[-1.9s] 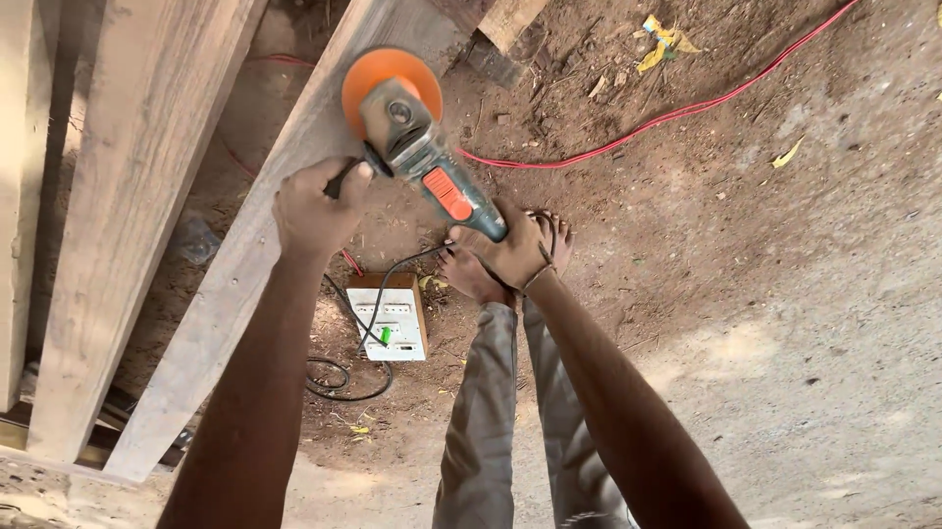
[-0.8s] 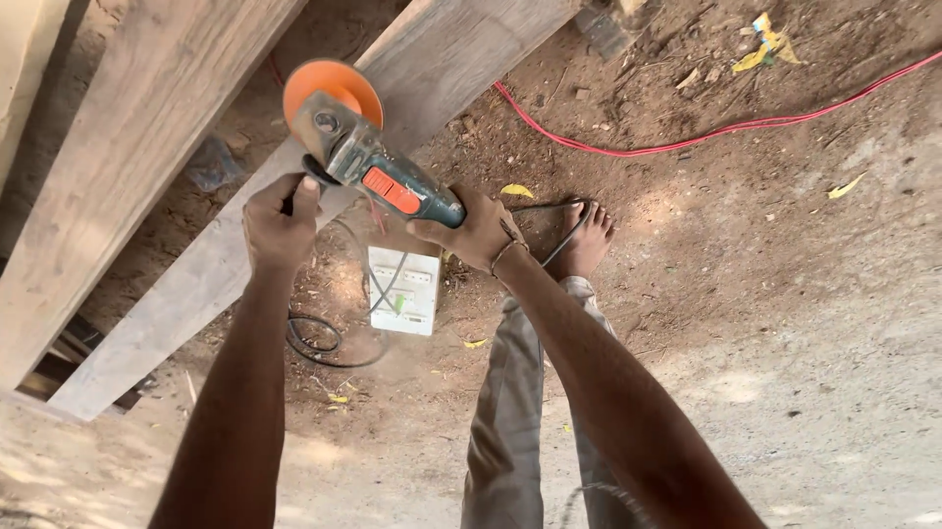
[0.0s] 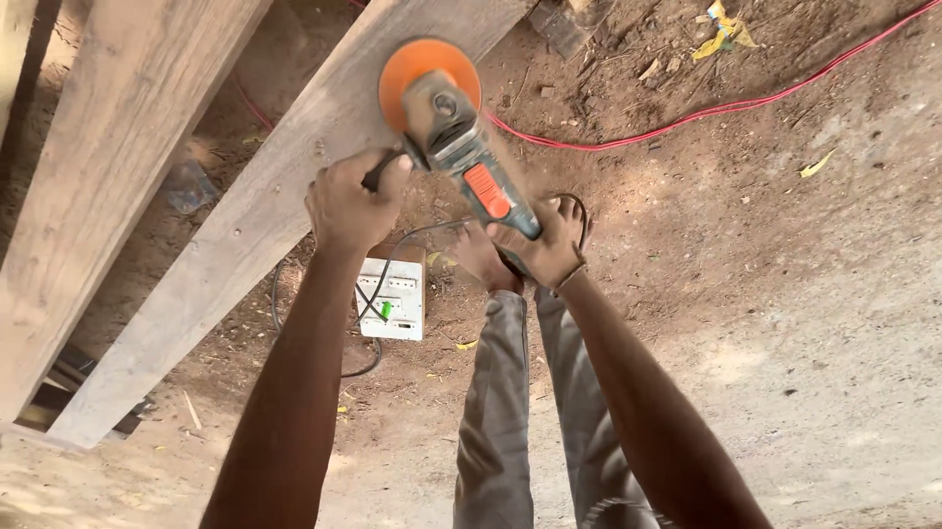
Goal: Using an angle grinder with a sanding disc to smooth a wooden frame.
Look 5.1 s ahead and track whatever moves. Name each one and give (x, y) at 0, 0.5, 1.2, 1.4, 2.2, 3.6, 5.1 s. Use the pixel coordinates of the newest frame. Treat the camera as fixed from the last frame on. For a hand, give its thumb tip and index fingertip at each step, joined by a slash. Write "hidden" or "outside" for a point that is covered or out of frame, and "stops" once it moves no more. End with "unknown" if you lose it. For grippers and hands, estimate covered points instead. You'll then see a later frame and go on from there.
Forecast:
angle grinder with orange sanding disc: (461, 150) (421, 159) (354, 198) (314, 249) outside outside outside
left hand: (405, 157)/(400, 159) (369, 182)/(366, 180) (304, 225)/(304, 222) (279, 278)/(283, 277) (490, 14)/(476, 42) outside/(310, 17) outside
right hand: (490, 235)/(504, 216) (465, 236)/(490, 204) (405, 263)/(432, 241) (369, 303)/(394, 270) (607, 106)/(621, 98) (443, 99)/(469, 96) (585, 46)/(600, 40)

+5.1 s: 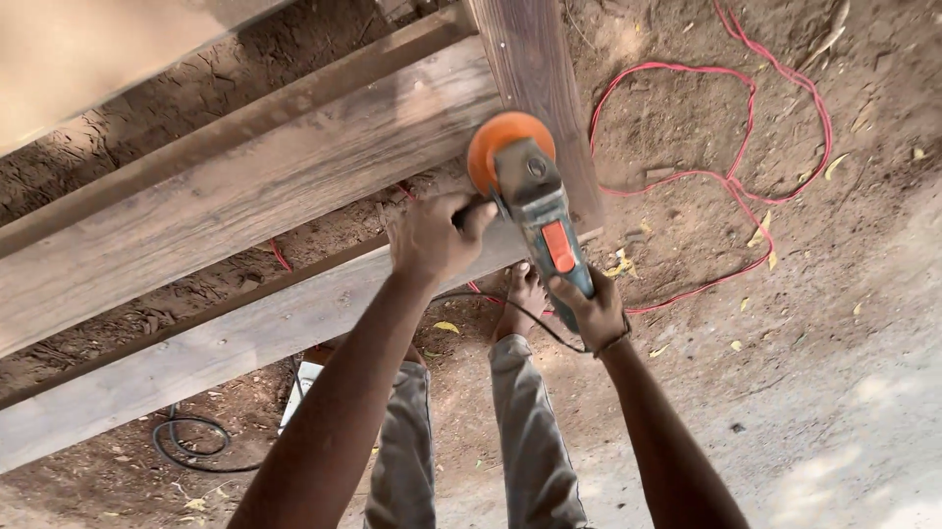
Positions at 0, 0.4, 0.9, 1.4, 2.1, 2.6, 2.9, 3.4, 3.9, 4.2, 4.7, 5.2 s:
angle grinder with orange sanding disc: (540, 207) (522, 140) (473, 200) (367, 248) (477, 201) (392, 252) (347, 281) (243, 335) (289, 289) (289, 275) (185, 294) (324, 241)
left hand: (491, 206)/(476, 218) (475, 140)/(456, 157) (425, 208)/(411, 217) (324, 261)/(320, 268) (434, 203)/(418, 214) (345, 264)/(335, 271) (293, 301)/(287, 307) (185, 364)/(195, 366) (265, 332)/(269, 320) (256, 314)/(264, 307) (176, 328)/(212, 343) (283, 283)/(297, 278)
right hand: (554, 278)/(559, 266) (544, 219)/(548, 219) (496, 273)/(500, 264) (408, 311)/(427, 298) (497, 270)/(501, 267) (421, 313)/(429, 307) (381, 340)/(391, 323) (288, 388)/(304, 362) (344, 347)/(372, 326) (347, 329)/(376, 307) (242, 339)/(286, 305) (381, 291)/(417, 265)

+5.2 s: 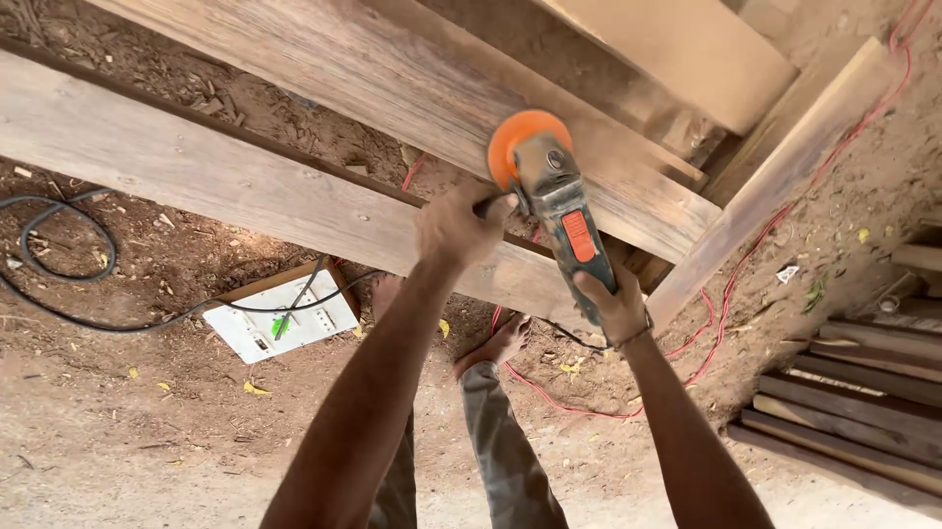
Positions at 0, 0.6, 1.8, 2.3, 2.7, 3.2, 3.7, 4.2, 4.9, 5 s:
angle grinder with orange sanding disc: (559, 200) (391, 97) (684, 236) (676, 250) (410, 162) (568, 215) (661, 242) (698, 285) (855, 82) (854, 71)
left hand: (511, 202)/(504, 201) (331, 108)/(331, 135) (655, 235)/(631, 237) (657, 243)/(631, 242) (359, 177)/(357, 193) (523, 218)/(513, 222) (627, 238)/(613, 237) (684, 271)/(659, 272) (839, 6)/outside outside
right hand: (578, 271)/(577, 264) (451, 189)/(472, 186) (689, 311)/(686, 308) (663, 314)/(655, 302) (464, 251)/(487, 225) (596, 291)/(605, 278) (670, 313)/(673, 310) (683, 342)/(675, 333) (838, 148)/(798, 153) (847, 125)/(805, 133)

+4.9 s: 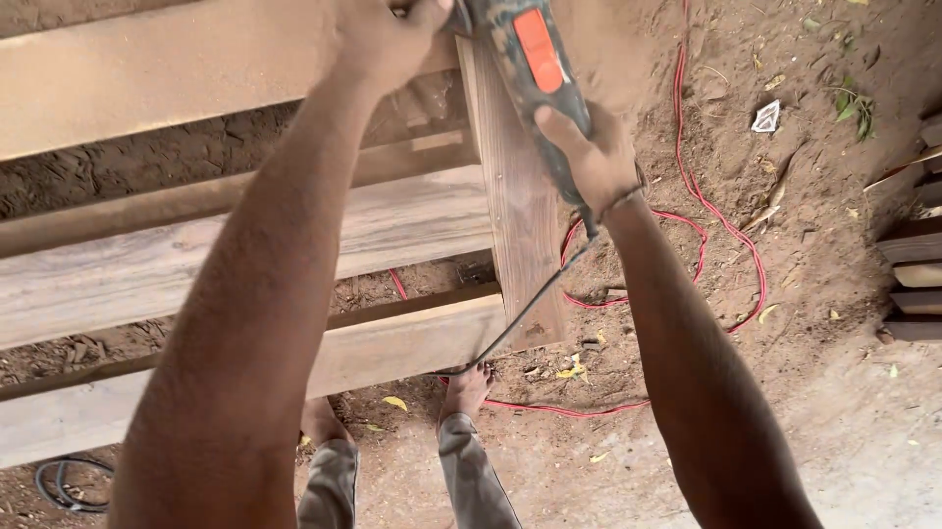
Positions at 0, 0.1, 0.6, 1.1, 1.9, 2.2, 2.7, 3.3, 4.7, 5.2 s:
angle grinder with orange sanding disc: (525, 37) (515, 30) (539, 2) outside (587, 213) (600, 52) (569, 182) (559, 341) (562, 295) (559, 375)
left hand: (440, 2)/(427, 9) outside outside outside (550, 194)/(523, 201) outside/(504, 8) (523, 174)/(493, 193) (528, 330)/(507, 325) (530, 286)/(508, 289) (534, 364)/(511, 364)
right hand: (544, 112)/(550, 120) (527, 91)/(539, 100) (559, 78)/(562, 97) (590, 52)/(589, 74) (586, 294)/(581, 287) (605, 111)/(595, 123) (581, 272)/(573, 264) (559, 407)/(555, 399) (564, 371)/(564, 363) (550, 441)/(549, 429)

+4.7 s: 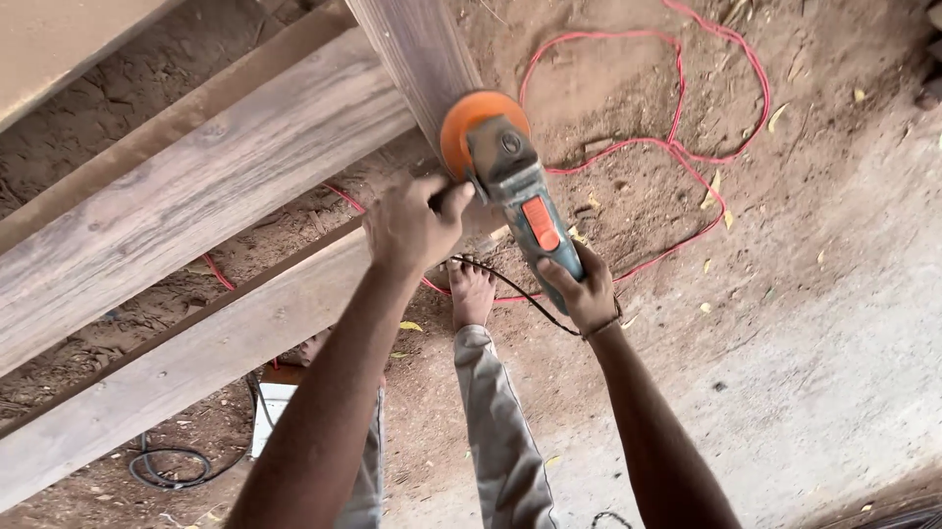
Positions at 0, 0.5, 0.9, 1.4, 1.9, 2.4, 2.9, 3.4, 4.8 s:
angle grinder with orange sanding disc: (520, 184) (546, 270) (485, 224) (548, 264) (478, 300) (453, 361) (400, 427) (104, 499) outside
left hand: (473, 185)/(455, 195) (509, 266)/(488, 273) (437, 228)/(424, 239) (511, 265)/(492, 265) (439, 305)/(418, 315) (397, 388)/(384, 381) (332, 472)/(331, 474) outside outside
right hand: (543, 265)/(550, 256) (553, 337)/(554, 325) (507, 298)/(516, 279) (548, 335)/(552, 323) (492, 364)/(499, 339) (459, 425)/(476, 384) (434, 487)/(451, 455) outside/(201, 505) outside

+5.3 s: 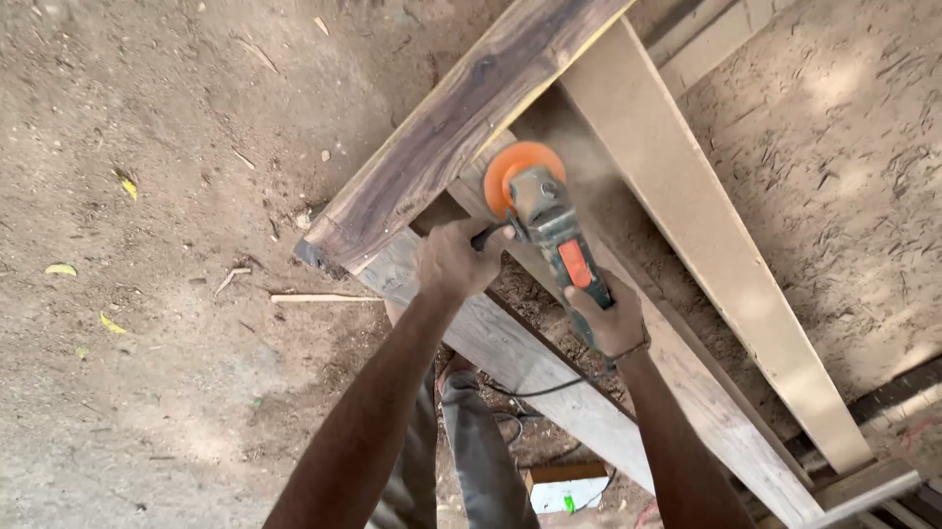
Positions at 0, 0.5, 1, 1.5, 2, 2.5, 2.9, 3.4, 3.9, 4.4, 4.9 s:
angle grinder with orange sanding disc: (553, 228) (544, 250) (551, 277) (509, 251) (453, 223) (449, 204) (597, 131) (563, 135) (600, 154) (554, 188) (494, 246)
left hand: (507, 234)/(496, 238) (496, 256)/(487, 254) (510, 281)/(500, 281) (465, 265)/(459, 264) (407, 231)/(397, 236) (399, 210)/(393, 210) (553, 122)/(529, 127) (513, 131)/(498, 136) (545, 139)/(532, 154) (501, 180)/(490, 186) (457, 246)/(444, 254)
right hand: (567, 292)/(577, 273) (559, 309)/(570, 287) (564, 340)/(575, 320) (530, 315)/(546, 286) (474, 289)/(496, 258) (465, 271)/(488, 245) (601, 200)/(598, 199) (578, 205)/(580, 198) (609, 223)/(606, 217) (566, 257)/(566, 250) (515, 307)/(522, 286)

